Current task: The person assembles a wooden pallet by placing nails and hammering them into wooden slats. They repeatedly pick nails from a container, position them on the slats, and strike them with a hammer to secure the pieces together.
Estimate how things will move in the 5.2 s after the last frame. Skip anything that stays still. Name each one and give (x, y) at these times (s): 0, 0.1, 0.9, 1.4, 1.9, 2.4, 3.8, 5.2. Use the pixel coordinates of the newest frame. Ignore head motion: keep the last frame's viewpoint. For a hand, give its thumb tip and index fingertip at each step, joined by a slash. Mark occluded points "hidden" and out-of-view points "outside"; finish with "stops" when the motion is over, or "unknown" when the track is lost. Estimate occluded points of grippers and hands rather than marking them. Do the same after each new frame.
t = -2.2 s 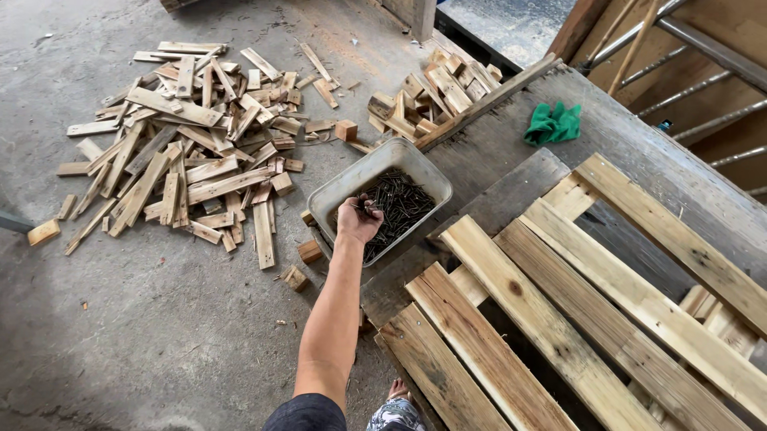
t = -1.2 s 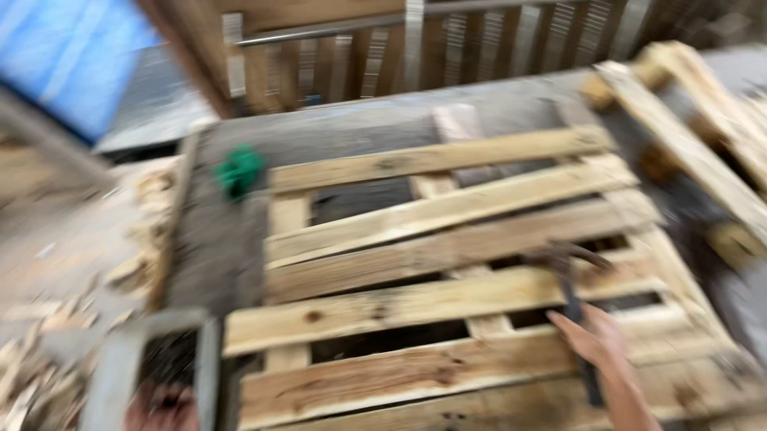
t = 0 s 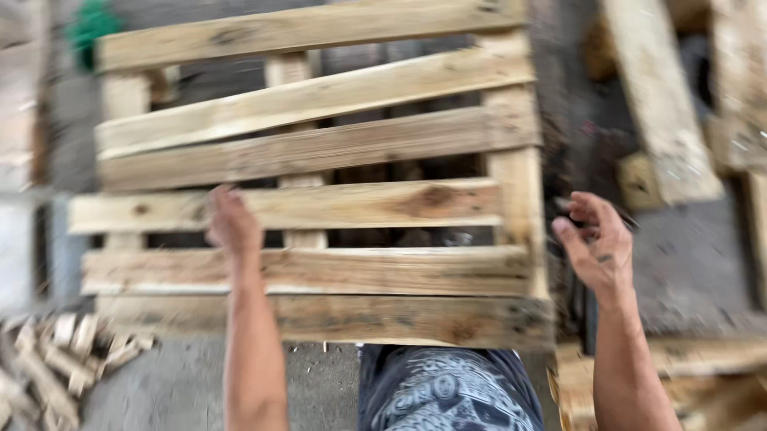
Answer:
handful of nails: hidden hidden hidden (259, 243) (250, 232) (249, 236) (244, 235) hidden
reddish-streaked wooden slat: (306, 272) (306, 272) (306, 272) (311, 272) (313, 267) (317, 267) (320, 263) (308, 259)
pale wooden slat with dark knots: (288, 207) (287, 210) (308, 209) stops
left hand: (236, 183)/(230, 176) (245, 173)/(239, 168) (272, 224)/(265, 222) (262, 230)/(261, 240) (249, 225)/(248, 237) (248, 231)/(249, 243) (242, 230)/(243, 240) (223, 173)/(220, 172)
right hand: (552, 228)/(577, 197) (499, 228)/(517, 183) (536, 257)/(553, 228) (519, 270)/(532, 252) (527, 272)/(538, 257) (526, 286)/(540, 254) (522, 293)/(535, 263) (517, 144)/(535, 118)

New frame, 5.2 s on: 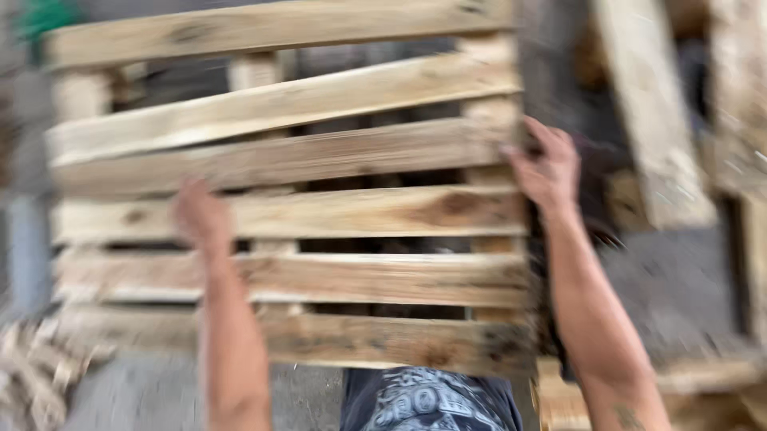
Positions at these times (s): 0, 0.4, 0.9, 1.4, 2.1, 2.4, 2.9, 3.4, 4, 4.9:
handful of nails: hidden (192, 164) (207, 140) (205, 144) (220, 119) (226, 109) (224, 110) (222, 111) (221, 107) (218, 112)
cream wooden slat: (282, 104) (282, 104) (282, 104) (282, 104) (270, 99) (286, 94) (285, 92) (267, 98) stops
left hand: (194, 177)/(192, 175) (188, 151)/(190, 163) (214, 123)/(194, 116) (213, 132)/(197, 135) (220, 96)/(205, 105) (219, 95)/(204, 94) (212, 94)/(214, 99) (224, 98)/(195, 88) (223, 98)/(193, 86) (220, 100)/(195, 94)
right hand: (511, 149)/(531, 121) (505, 139)/(522, 109) (507, 147)/(525, 113) (504, 162)/(522, 130) (494, 73)/(510, 44) (502, 78)/(515, 53) (499, 81)/(515, 59) (505, 89)/(515, 68) (508, 88)/(515, 73) (507, 93)/(515, 77)

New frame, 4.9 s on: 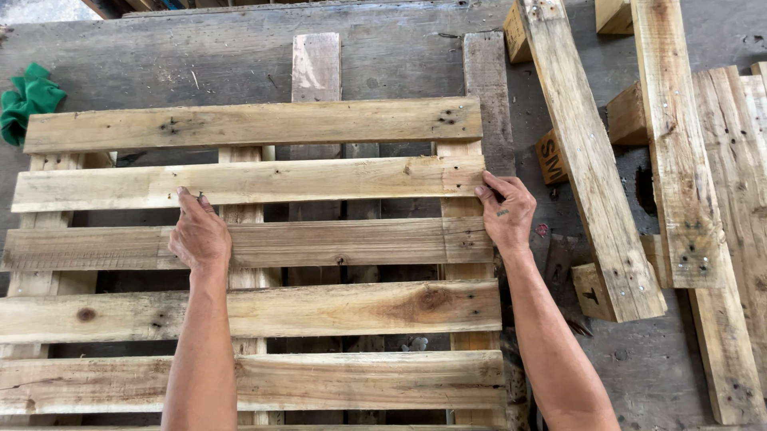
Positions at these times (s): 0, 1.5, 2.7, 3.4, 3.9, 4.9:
handful of nails: (199, 196) (203, 258) (183, 346) (196, 355) (305, 349) (422, 343)
reddish-streaked wooden slat: (249, 383) (249, 383) (249, 383) (259, 381) (275, 378) (275, 378)
cream wooden slat: (248, 182) (277, 173) stops
left hand: (203, 185)/(177, 179) (203, 249)/(201, 246) (188, 333)/(192, 335) (198, 350)/(198, 349) (301, 346)/(310, 345) (437, 347)/(434, 339)
right hand: (476, 184)/(483, 171) (509, 278)/(517, 256) (503, 395)/(516, 350) (494, 407)/(507, 356) (517, 398)/(520, 377) (489, 374)/(509, 351)

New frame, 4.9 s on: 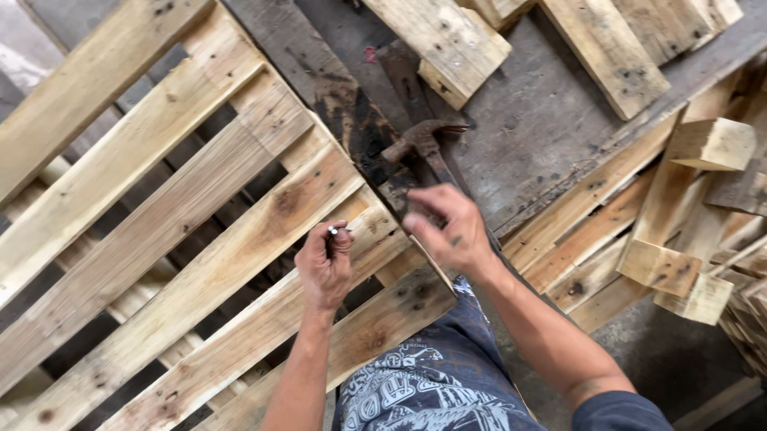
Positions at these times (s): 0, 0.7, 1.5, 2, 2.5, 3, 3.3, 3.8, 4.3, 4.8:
claw hammer: (439, 168) (439, 168) (439, 168) (452, 173) (447, 234) (430, 226) (455, 208) (468, 247) (472, 341) (572, 264)
handful of nails: (332, 236) (340, 237) (349, 239) (361, 220) (381, 215) (386, 213) (379, 207) (320, 211) (335, 200) (340, 197)
reddish-streaked wooden slat: (246, 341) (247, 340) (229, 353) stops
left hand: (346, 229)/(343, 224) (355, 229)/(351, 225) (364, 235)/(361, 227) (368, 218)/(366, 210) (381, 216)/(386, 210) (379, 212)/(391, 203) (376, 212)/(378, 201) (326, 207)/(334, 206) (340, 198)/(346, 199) (344, 199)/(349, 199)
right hand: (405, 219)/(412, 186) (391, 240)/(392, 215) (456, 200)/(472, 168) (444, 186)/(446, 158) (461, 245)/(455, 216) (460, 236)/(448, 200) (468, 225)/(466, 185) (478, 261)/(472, 225) (479, 279)/(475, 263) (553, 240)/(545, 234)

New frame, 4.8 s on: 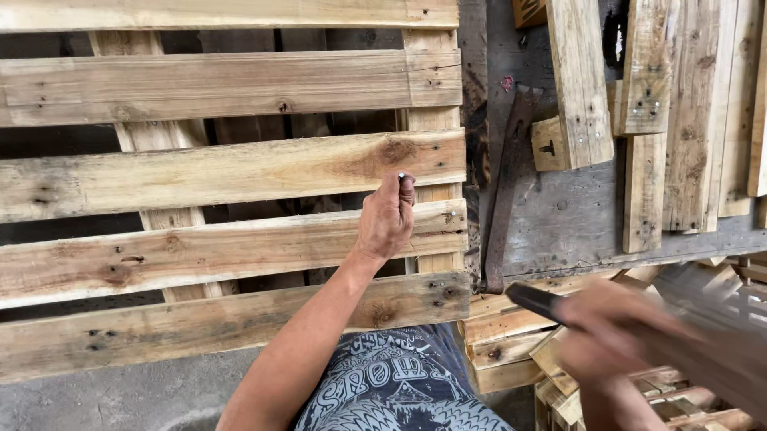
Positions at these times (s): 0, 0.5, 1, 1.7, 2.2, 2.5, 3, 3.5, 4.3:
claw hammer: (647, 341) (620, 325) (499, 243) (655, 334) (479, 238) (654, 327) (479, 235) (493, 160) (468, 159)
handful of nails: (403, 178) (405, 176) (404, 176) (402, 177) (401, 175) (400, 175) (403, 173) (342, 146) (337, 146)
pale wooden slat with dark knots: (186, 176) (186, 176) (186, 176) (186, 176) (186, 176) (186, 176) (186, 176) (168, 180) (164, 184)
left hand: (406, 182)/(408, 185) (407, 180)/(410, 185) (410, 179)/(412, 182) (407, 181)/(411, 185) (408, 176)/(410, 180) (407, 176)/(409, 181) (410, 175)/(410, 179) (345, 150)/(340, 143) (340, 145)/(333, 145)
right hand: (592, 316)/(583, 308) (558, 295)/(565, 284) (505, 264)/(502, 247) (579, 293)/(584, 276) (496, 253)/(497, 245) (531, 269)/(530, 270) (488, 260)/(491, 252) (454, 175)/(475, 165) (433, 172)/(455, 165)

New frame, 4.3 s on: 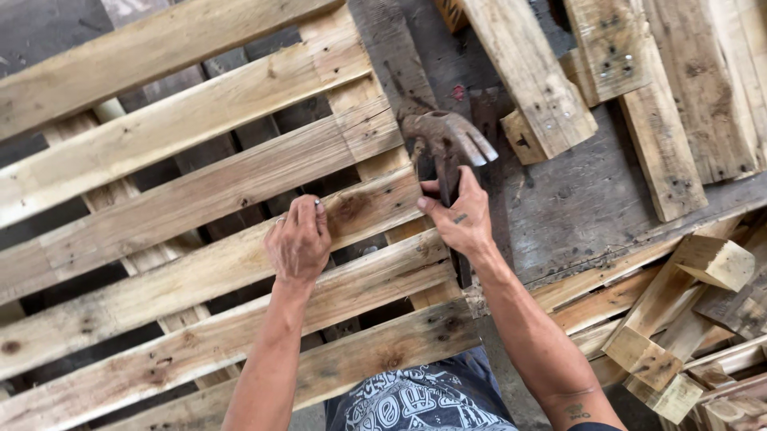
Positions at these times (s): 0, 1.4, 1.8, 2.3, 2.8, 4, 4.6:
claw hammer: (451, 174) (460, 166) (511, 155) (528, 185) (536, 183) (514, 167) (647, 242)
handful of nails: (318, 204) (391, 167) (401, 173) (408, 172) (347, 173) (366, 169) (361, 173)
left hand: (319, 202)/(315, 204) (387, 174)/(395, 164) (394, 178)/(402, 175) (403, 177)/(412, 171) (356, 168)/(353, 144) (367, 172)/(362, 157) (361, 167)/(361, 154)
right hand: (418, 198)/(439, 184) (430, 191)/(449, 176) (483, 189)/(493, 184) (481, 213)/(491, 198) (518, 215)/(536, 212) (512, 209)/(523, 198) (532, 220)/(528, 195)

